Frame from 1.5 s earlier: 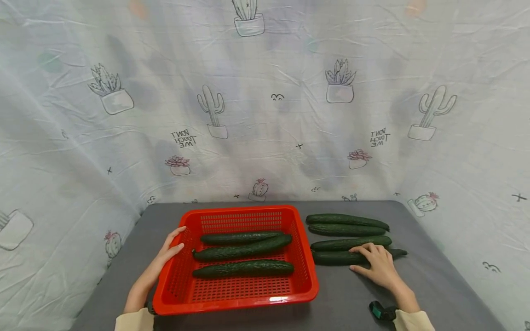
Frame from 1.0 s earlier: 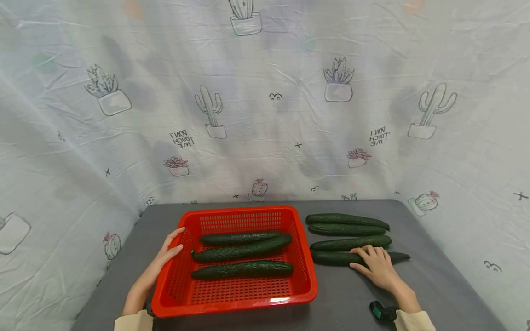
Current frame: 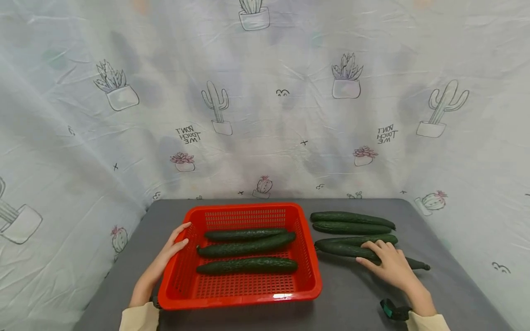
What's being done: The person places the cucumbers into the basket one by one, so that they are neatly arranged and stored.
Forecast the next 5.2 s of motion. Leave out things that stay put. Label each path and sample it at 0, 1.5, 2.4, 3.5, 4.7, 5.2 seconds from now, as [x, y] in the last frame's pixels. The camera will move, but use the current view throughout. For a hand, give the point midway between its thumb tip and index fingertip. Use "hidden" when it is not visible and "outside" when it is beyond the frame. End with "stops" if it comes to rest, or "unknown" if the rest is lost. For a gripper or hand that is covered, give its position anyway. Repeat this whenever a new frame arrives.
dark green cucumber: [373, 256] [329, 242] [275, 253] [245, 270] [249, 282] [249, 282]
right hand: [358, 257] [312, 244] [258, 258] [228, 276] [236, 277] [240, 264]

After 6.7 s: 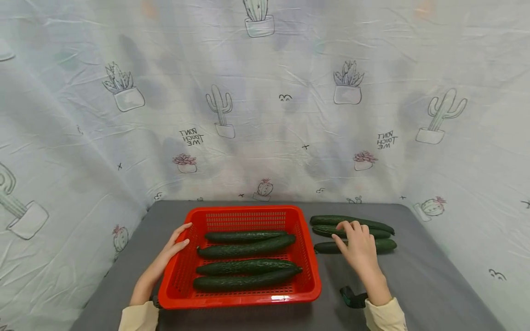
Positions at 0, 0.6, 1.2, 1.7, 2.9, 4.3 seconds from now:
dark green cucumber: [355, 246] [355, 246] [355, 247] [354, 246] [359, 239] [309, 220]
right hand: [334, 236] [352, 243] [354, 249] [353, 248] [354, 241] [301, 222]

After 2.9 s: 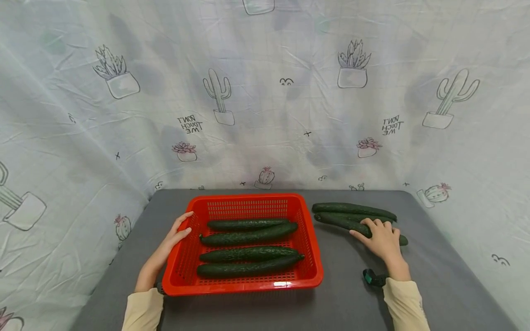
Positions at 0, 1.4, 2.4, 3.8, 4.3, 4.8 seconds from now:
dark green cucumber: [361, 228] [312, 210] [256, 222] [253, 230] stops
right hand: [356, 229] [303, 211] [252, 223] [249, 240] [253, 227] [271, 213]

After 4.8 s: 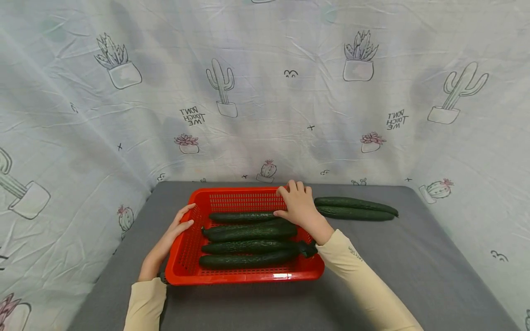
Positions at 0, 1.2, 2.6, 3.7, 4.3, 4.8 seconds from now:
dark green cucumber: [354, 213] [354, 213] [355, 214] [359, 214] [357, 203] [346, 194]
right hand: [273, 207] [330, 203] [345, 215] [345, 213] [340, 202] [330, 193]

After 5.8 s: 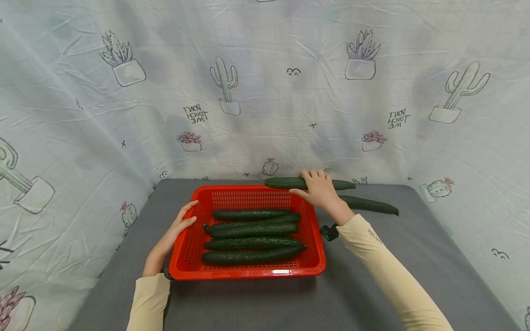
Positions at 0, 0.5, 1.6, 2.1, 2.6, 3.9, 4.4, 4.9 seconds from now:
dark green cucumber: [310, 184] [297, 185] [266, 200] [256, 209] [255, 214] stops
right hand: [292, 185] [278, 187] [248, 203] [241, 209] [241, 216] [261, 192] [278, 187] [295, 185]

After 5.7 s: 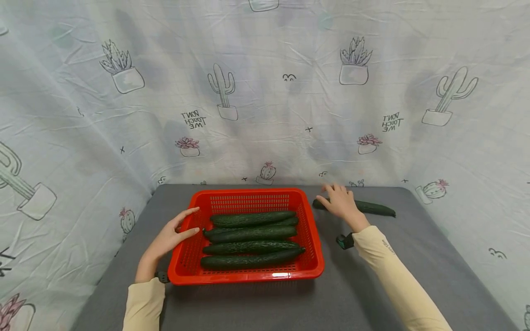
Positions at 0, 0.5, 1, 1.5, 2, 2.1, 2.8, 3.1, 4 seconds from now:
dark green cucumber: [355, 206] [355, 206] [355, 206] [354, 205] [354, 205] [354, 205] [357, 201] [358, 197] [352, 185]
right hand: [318, 196] [331, 200] [339, 204] [340, 205] [338, 205] [337, 205] [337, 203] [338, 197] [329, 184]

